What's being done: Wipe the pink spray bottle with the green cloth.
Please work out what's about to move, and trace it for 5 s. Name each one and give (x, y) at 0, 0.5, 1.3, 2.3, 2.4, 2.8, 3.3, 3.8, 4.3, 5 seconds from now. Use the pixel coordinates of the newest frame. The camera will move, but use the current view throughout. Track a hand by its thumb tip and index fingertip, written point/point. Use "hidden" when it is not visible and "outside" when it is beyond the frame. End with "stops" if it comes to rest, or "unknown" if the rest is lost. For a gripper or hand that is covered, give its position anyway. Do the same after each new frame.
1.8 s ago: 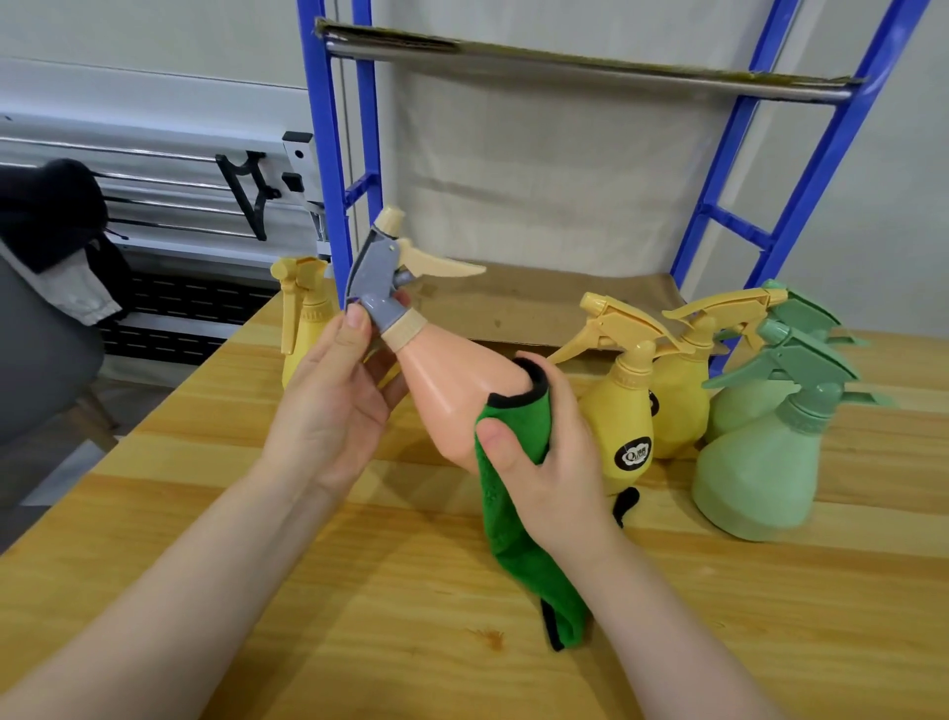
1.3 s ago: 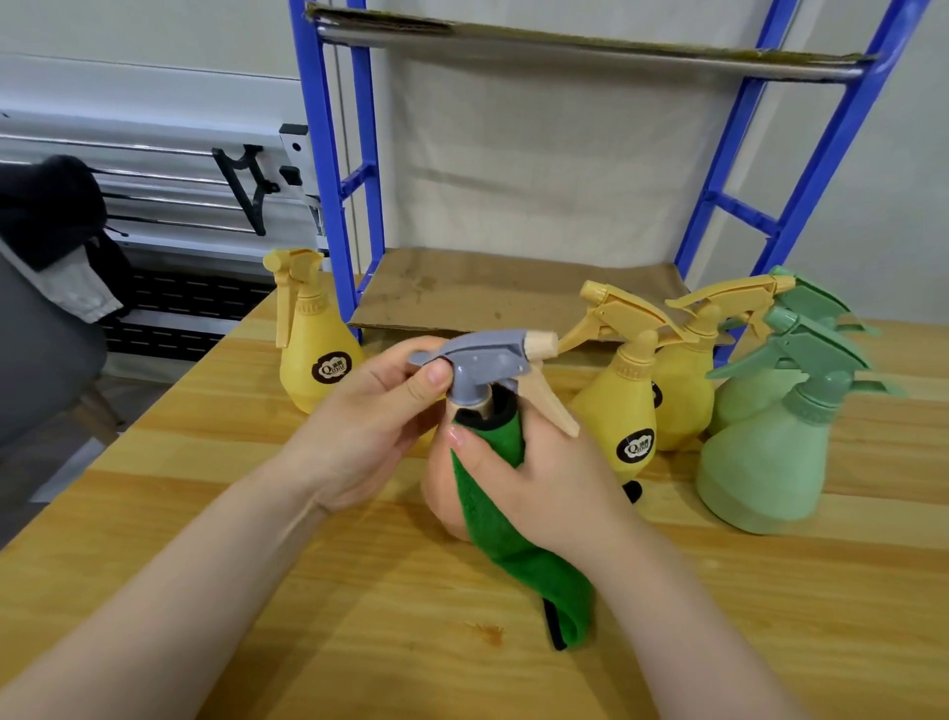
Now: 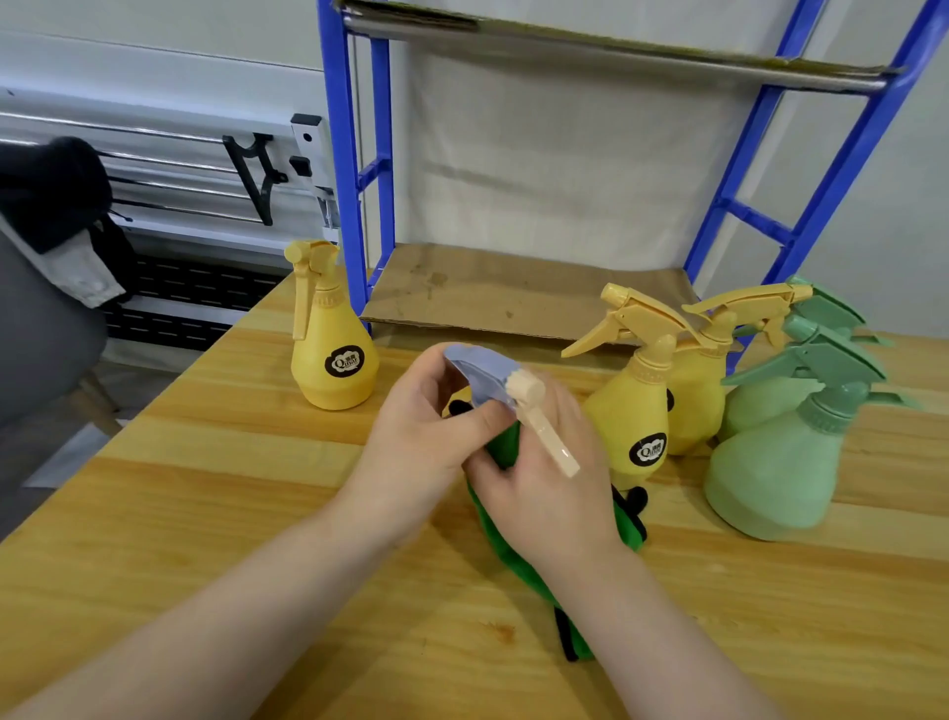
pink spray bottle: (497, 401) (458, 372) (471, 369) (445, 384) (453, 391) (473, 400) (497, 416) (513, 432) (515, 516) (519, 462)
green cloth with black trim: (507, 546) (502, 467) (545, 532) (528, 525) (521, 538) (556, 527) (556, 518) (563, 520) (583, 515) (587, 489)
left hand: (516, 410)/(506, 370) (420, 321)/(434, 316) (423, 310)/(439, 296) (480, 392)/(466, 367) (479, 395)/(474, 374) (503, 388)/(506, 379) (489, 370)/(500, 360) (499, 380)/(509, 371) (521, 425)/(533, 423) (459, 379)/(501, 374)
right hand: (474, 420)/(492, 376) (441, 436)/(507, 349) (562, 362)/(520, 383) (520, 377)/(512, 352) (488, 395)/(504, 365) (548, 370)/(560, 375) (592, 358)/(547, 439) (596, 358)/(554, 420) (603, 327)/(551, 419) (675, 343)/(565, 401)

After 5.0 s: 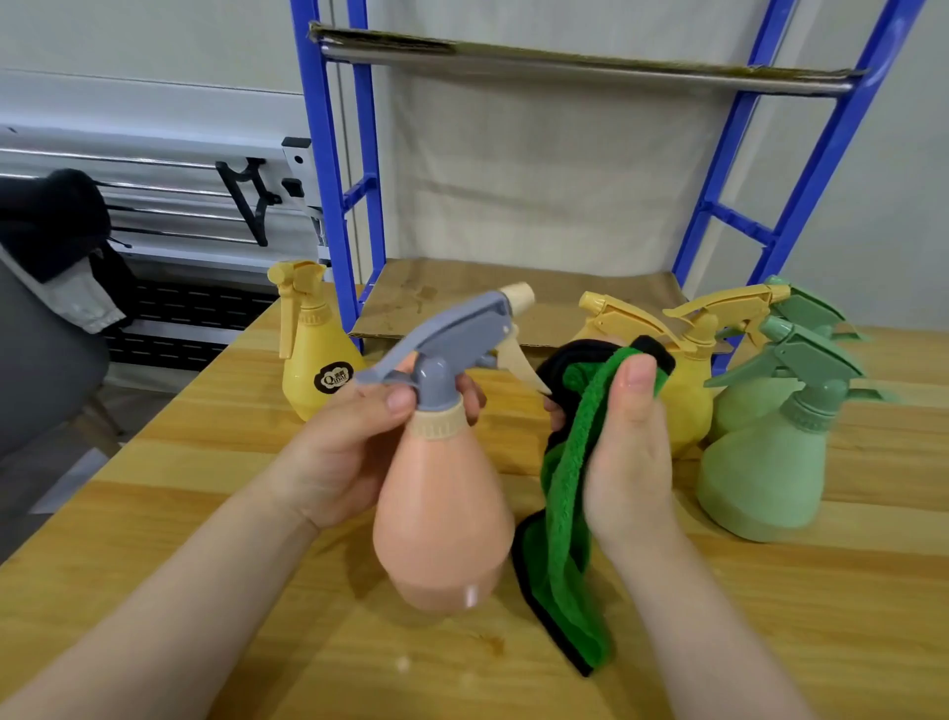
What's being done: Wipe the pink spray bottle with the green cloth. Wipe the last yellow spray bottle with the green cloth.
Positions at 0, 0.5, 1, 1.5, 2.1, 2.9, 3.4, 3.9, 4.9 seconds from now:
pink spray bottle: (442, 475) (461, 404) (490, 433) (473, 427) (510, 426) (527, 406) stops
green cloth with black trim: (564, 497) (518, 506) (539, 519) (525, 526) (550, 524) (561, 559) (539, 562) (502, 589) (484, 539)
yellow spray bottle: (317, 350) (317, 350) (317, 350) (317, 350) (317, 350) (317, 350) (313, 365) (370, 485) (409, 449)
left hand: (429, 393)/(476, 385) (494, 408)/(484, 381) (517, 438)/(526, 391) (500, 424)/(498, 385) (519, 394)/(517, 361) (260, 369)/(254, 342) (293, 319)/(310, 334) (263, 365)/(310, 372) (356, 345)/(382, 360)
right hand: (636, 350)/(545, 410) (538, 376)/(503, 388) (571, 361)/(559, 376) (495, 398)/(521, 392) (550, 374)/(567, 381) (556, 447)/(574, 436) (540, 453)/(535, 460) (480, 480)/(482, 461) (427, 437)/(430, 393)

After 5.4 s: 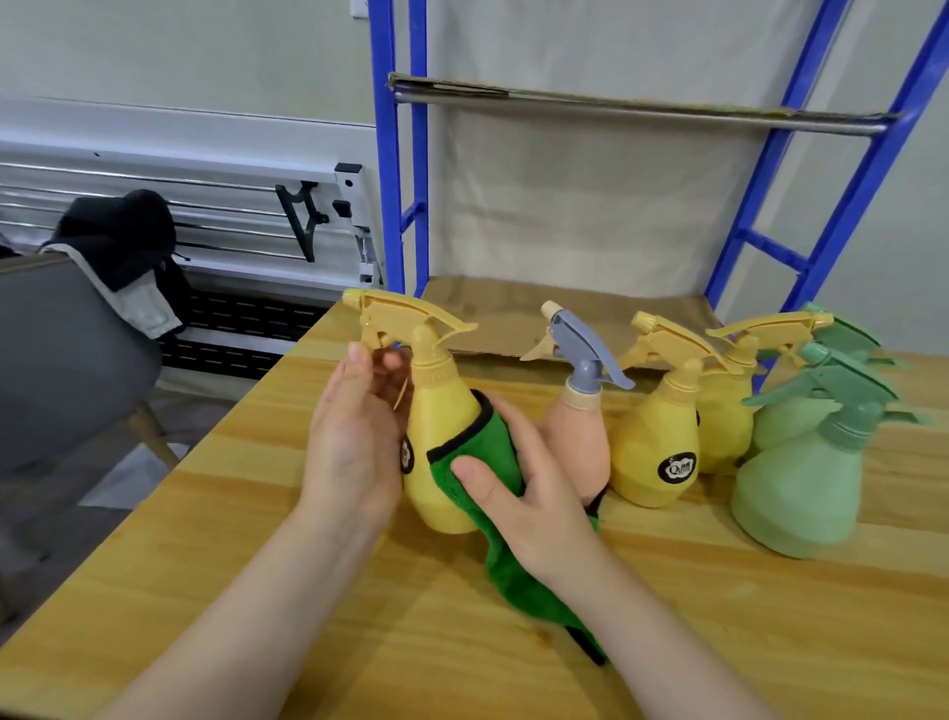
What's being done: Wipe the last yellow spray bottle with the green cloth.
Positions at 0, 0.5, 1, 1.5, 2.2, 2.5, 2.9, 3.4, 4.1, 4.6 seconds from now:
green cloth with black trim: (492, 497) (495, 531) (535, 534) (562, 567) (503, 553) (498, 544) (498, 494) (498, 509) (478, 484) (503, 462)
yellow spray bottle: (442, 419) (445, 415) (498, 448) (476, 515) (409, 414) (442, 426) (473, 453) (467, 467) (422, 405) (484, 413)
left hand: (362, 344)/(394, 344) (369, 346)/(397, 344) (410, 350)/(476, 377) (463, 400)/(500, 371) (373, 339)/(377, 323) (438, 369)/(407, 339) (456, 374)/(480, 382) (446, 365)/(484, 353) (360, 339)/(397, 329) (485, 400)/(487, 374)
right hand: (453, 460)/(467, 395) (458, 459)/(469, 398) (501, 427)/(505, 399) (476, 465)/(453, 466) (435, 480)/(455, 402) (435, 468)/(456, 399) (455, 448)/(466, 419) (448, 461)/(459, 399) (430, 481)/(476, 390) (464, 431)/(493, 384)

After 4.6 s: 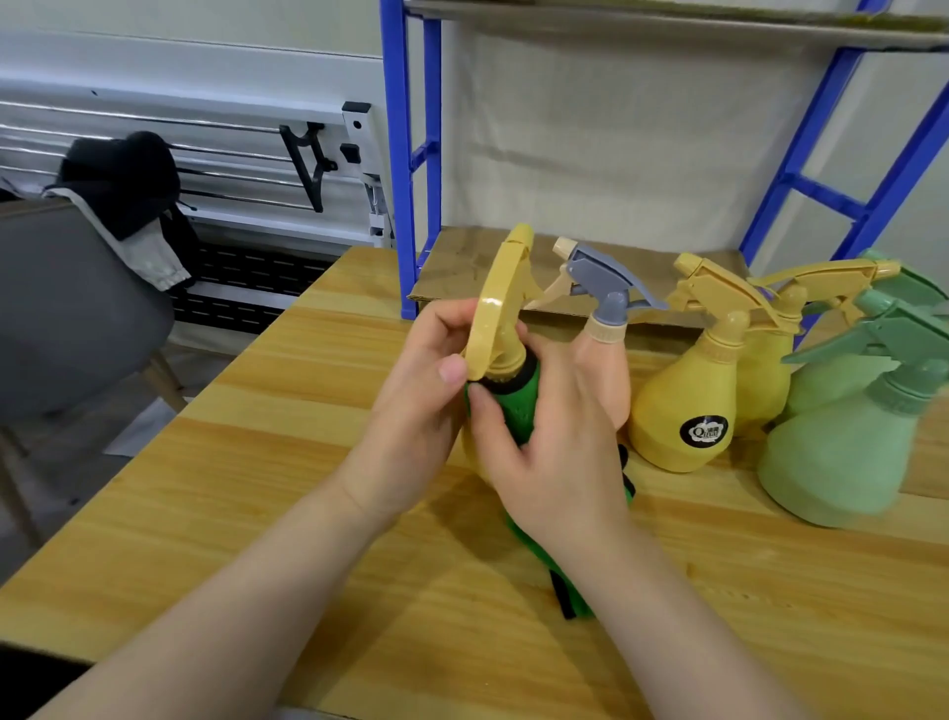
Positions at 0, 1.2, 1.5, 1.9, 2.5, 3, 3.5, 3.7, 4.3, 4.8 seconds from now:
green cloth with black trim: (516, 416) (498, 414) (510, 425) (517, 475) (531, 466) (530, 468) (545, 486) (547, 488) (550, 477) (561, 460)
yellow spray bottle: (497, 364) (430, 341) (450, 347) (465, 345) (472, 356) (497, 366) (526, 371) (527, 377) (521, 379) (477, 405)
left hand: (498, 342)/(501, 319) (363, 285)/(398, 266) (379, 284)/(410, 263) (423, 305)/(438, 265) (466, 332)/(476, 296) (511, 383)/(501, 359) (523, 406)/(532, 363) (518, 405)/(528, 361) (523, 398)/(526, 356) (491, 348)/(490, 319)
right hand: (475, 380)/(508, 332) (446, 409)/(519, 318) (519, 372)/(544, 311) (552, 359)/(514, 369) (553, 336)/(528, 347) (550, 347)/(534, 328) (567, 333)/(578, 326) (563, 341)/(560, 338) (563, 341)/(550, 378) (616, 324)/(580, 349)

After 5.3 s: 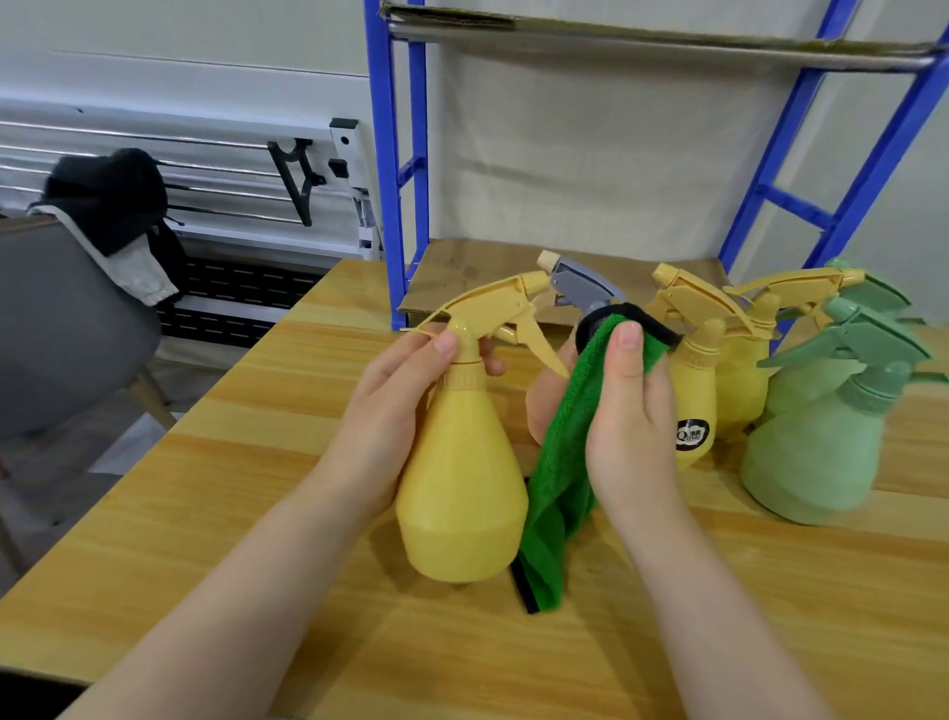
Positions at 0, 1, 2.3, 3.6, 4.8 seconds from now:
green cloth with black trim: (564, 460) (537, 498) (561, 501) (591, 480) (531, 492)
yellow spray bottle: (463, 453) (478, 438) (512, 408) (483, 407) (478, 445)
left hand: (463, 335)/(494, 352) (479, 363)/(493, 370) (535, 405)/(539, 388) (483, 347)/(489, 328) (488, 391)/(487, 370)
right hand: (627, 327)/(580, 330) (576, 333)/(517, 372) (597, 328)/(559, 375) (629, 369)/(602, 367) (494, 411)/(479, 361)

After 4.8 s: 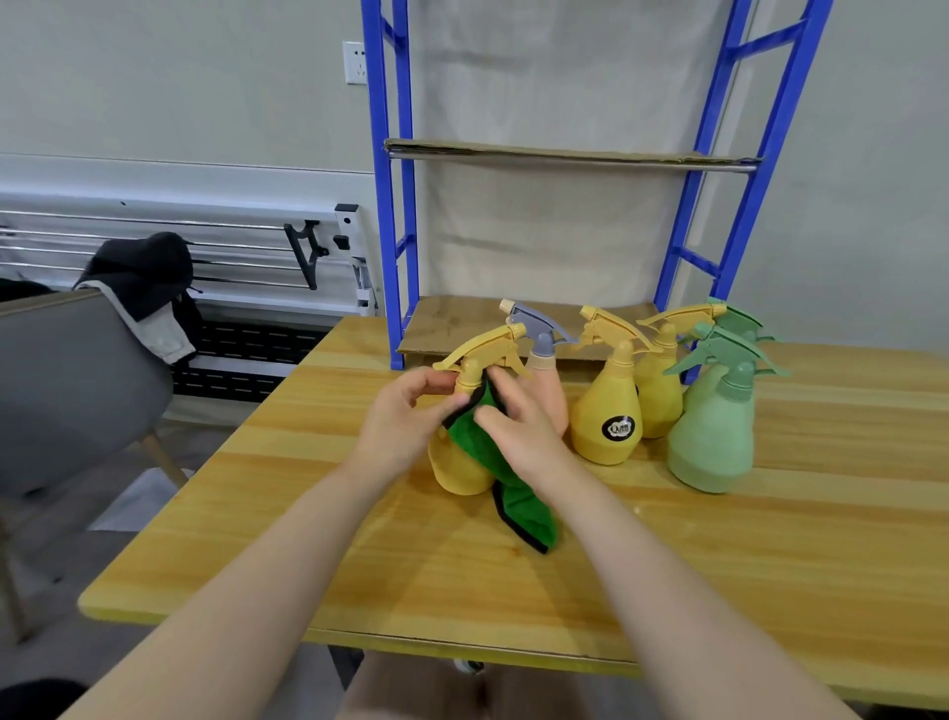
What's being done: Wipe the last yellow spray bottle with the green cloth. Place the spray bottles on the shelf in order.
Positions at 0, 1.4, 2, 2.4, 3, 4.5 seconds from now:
green cloth with black trim: (501, 468) (497, 480) (541, 460) (555, 463) (550, 469) (642, 392)
yellow spray bottle: (460, 423) (435, 428) (444, 424) stops
left hand: (467, 396)/(465, 381) (455, 366)/(455, 361) (434, 349)/(416, 298) (565, 382)/(551, 359) (532, 385)/(557, 384) (605, 275)/(605, 280)
right hand: (472, 409)/(460, 375) (500, 414)/(486, 422) (564, 374)/(547, 375) (604, 371)/(566, 369) (591, 434)/(559, 399) (725, 295)/(720, 282)

